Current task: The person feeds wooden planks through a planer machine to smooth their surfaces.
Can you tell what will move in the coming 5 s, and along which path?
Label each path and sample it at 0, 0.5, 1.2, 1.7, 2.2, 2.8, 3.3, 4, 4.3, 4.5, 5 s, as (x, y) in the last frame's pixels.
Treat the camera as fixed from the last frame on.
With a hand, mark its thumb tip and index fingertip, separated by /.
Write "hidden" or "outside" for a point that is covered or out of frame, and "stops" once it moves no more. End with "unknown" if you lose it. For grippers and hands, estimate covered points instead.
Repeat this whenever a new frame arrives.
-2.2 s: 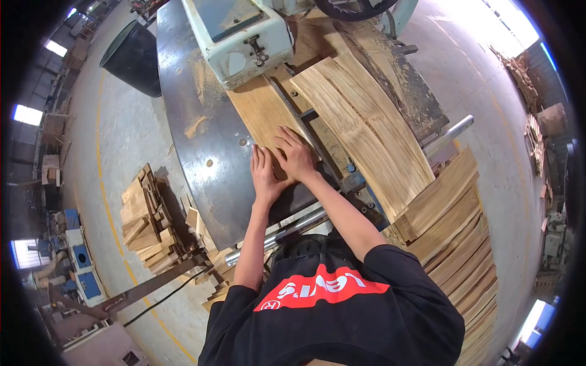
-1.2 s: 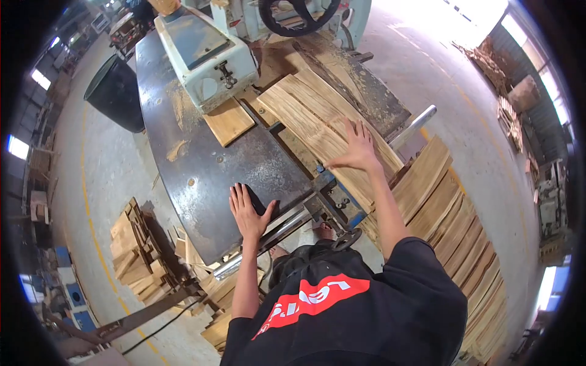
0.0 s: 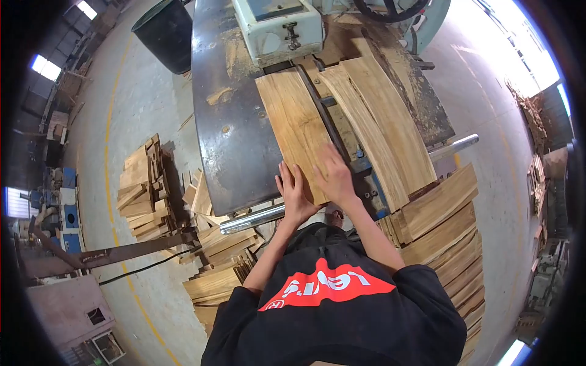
wide plank with wavy grain: (298, 133) (292, 103) (284, 85) (277, 71) (277, 71) hidden hidden hidden hidden hidden hidden
smooth tan wooden plank: (392, 119) (392, 119) (392, 119) (392, 119) (392, 109) (294, 117) (293, 153) (296, 114) (291, 105) (285, 96) (283, 90)
left hand: (323, 200)/(294, 163) (311, 165)/(286, 131) (299, 138)/(266, 110) (297, 156)/(269, 137) (293, 154)/(269, 137) (335, 219)/(298, 164) (311, 227)/(287, 184) (312, 185)/(294, 144) (307, 166)/(287, 127) (301, 149)/(279, 111) (294, 159)/(272, 138)
right hand: (318, 167)/(321, 148) (300, 139)/(303, 125) (288, 100)/(290, 88) (387, 135)/(418, 123) (404, 119)/(419, 119) (322, 123)/(332, 119) (314, 153)/(317, 145) (306, 154)/(305, 143) (298, 137)/(297, 126) (291, 121)/(290, 111) (290, 101)/(293, 90)

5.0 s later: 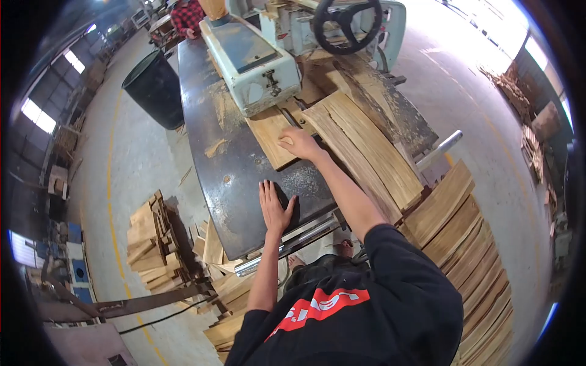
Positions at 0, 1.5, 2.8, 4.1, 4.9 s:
narrow pale wooden plank: (355, 165) (192, 275) (219, 275) stops
honey-colored straight-grained plank: (380, 148) (368, 151) (287, 186) (270, 132) (262, 119)
left hand: (294, 197)/(270, 181) (183, 279)/(187, 284) (321, 251)/(290, 220) (296, 204)/(272, 184) (295, 205)/(272, 190)
right hand: (281, 144)/(281, 133) (388, 167)/(404, 165) (314, 215)/(318, 192) (271, 145)/(274, 129) (381, 158)/(393, 155)

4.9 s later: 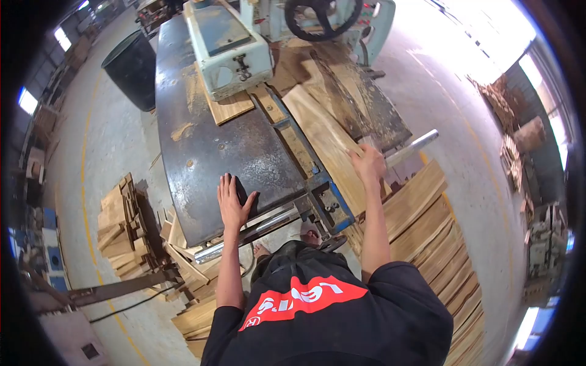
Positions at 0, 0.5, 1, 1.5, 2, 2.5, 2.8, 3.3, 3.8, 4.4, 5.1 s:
pale plank with a knot: (331, 142) (287, 164) (267, 181) (263, 149) (253, 129) (243, 115) (243, 118) (239, 107) (239, 107) hidden hidden
narrow wavy-edged plank: hidden (341, 144) (341, 144) (341, 144) (341, 144) (341, 144) (341, 144) (330, 139) (324, 155) (219, 215) (171, 265)
left hand: (255, 193)/(232, 176) (301, 238)/(265, 192) (293, 245)/(252, 206) (291, 213)/(262, 179) (273, 187)/(251, 154) (258, 157)/(239, 128) (256, 177)/(236, 160) (251, 192)/(245, 184) (249, 192)/(245, 185) (193, 237)/(190, 241) (269, 308)/(277, 312)
right hand: (347, 150)/(360, 148) (302, 189)/(280, 189) (297, 182)/(275, 193) (272, 183)/(273, 169) (260, 163)/(259, 148) (246, 132)/(245, 127) (267, 135)/(266, 128) (350, 185)/(365, 163) (347, 184)/(337, 186) (243, 248)/(245, 250) (263, 274)/(264, 267)

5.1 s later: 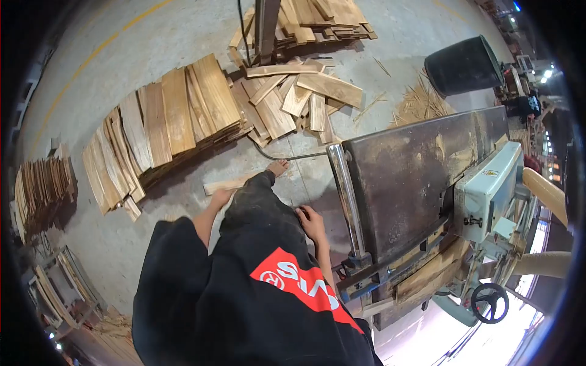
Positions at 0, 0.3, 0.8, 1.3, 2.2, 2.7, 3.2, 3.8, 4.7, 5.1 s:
wide plank with a dark streak: (273, 112) (273, 112) (273, 112) (271, 110) (275, 124) (281, 139) (256, 165) (288, 124) (191, 118) (172, 126)
rough bark-edged plank: hidden hidden hidden hidden (280, 185) (290, 179) (247, 161) (246, 154) (290, 144) (296, 153)
left hand: (235, 191)/(227, 197) (199, 239)/(196, 246) (242, 176)/(230, 165) (231, 149)/(228, 141) (236, 168)/(230, 162) (249, 149)/(243, 160) (253, 157)/(281, 159) (299, 138)/(324, 139) (191, 197)/(189, 201) (164, 206)/(162, 212)
right hand: (298, 211)/(302, 208) (297, 224)/(296, 225) (288, 199)/(285, 203) (274, 130)/(274, 134) (288, 157)/(288, 161) (288, 171)/(291, 179) (281, 220)/(283, 202) (300, 262)/(329, 220) (283, 198)/(294, 178) (289, 130)/(282, 137)

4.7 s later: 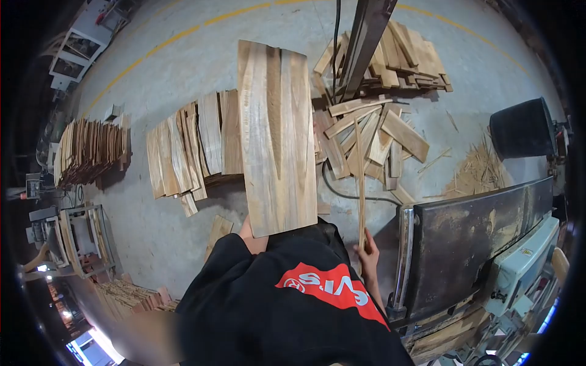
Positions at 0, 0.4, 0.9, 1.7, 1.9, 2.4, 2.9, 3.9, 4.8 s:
wide plank with a dark streak: (277, 142) (256, 140) (331, 123) outside outside (475, 351) (502, 326) (506, 329) (506, 329)
rough bark-edged plank: (361, 188) (361, 196) (354, 151) stops
left hand: (256, 216)/(252, 217) (226, 217)/(222, 220) (281, 158)/(278, 159) (362, 285)/(410, 274) (374, 290)/(415, 282) (409, 295)/(445, 277) (441, 283)/(471, 264) (447, 265)/(459, 252) (332, 236)/(344, 219)
right hand: (353, 247)/(365, 229) (367, 177)/(357, 181) (339, 178)/(354, 160) (399, 303)/(408, 307) (406, 304)/(417, 307) (433, 294)/(442, 295) (463, 285)/(466, 284) (444, 275)/(454, 277) (443, 274)/(450, 275)

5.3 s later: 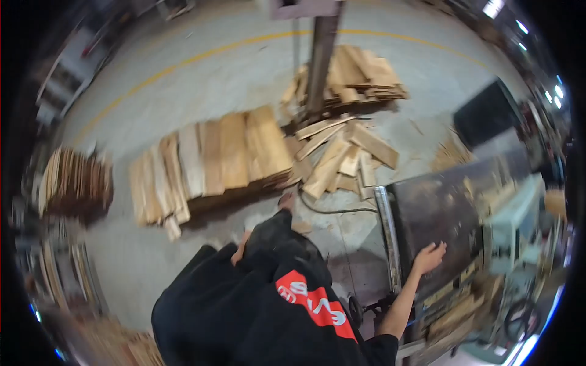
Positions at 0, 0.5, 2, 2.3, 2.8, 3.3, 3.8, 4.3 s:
bunch of tan wooden planks: (234, 151) (234, 151) (217, 145) (245, 154) (251, 150) (253, 150) (257, 158) (258, 163)
left hand: (254, 227)/(246, 234) (246, 230)/(246, 241) (212, 168)/(215, 170) (235, 183)/(239, 191) (237, 174)/(242, 179) (238, 171)/(240, 180) (238, 189)/(244, 196) (237, 193)/(244, 196)
right hand: (434, 244)/(443, 241) (435, 244)/(444, 242) (301, 170)/(304, 174) (280, 157)/(284, 157) (230, 123)/(229, 112) (227, 122)/(233, 115) (237, 127)/(247, 118) (287, 139)/(299, 140)

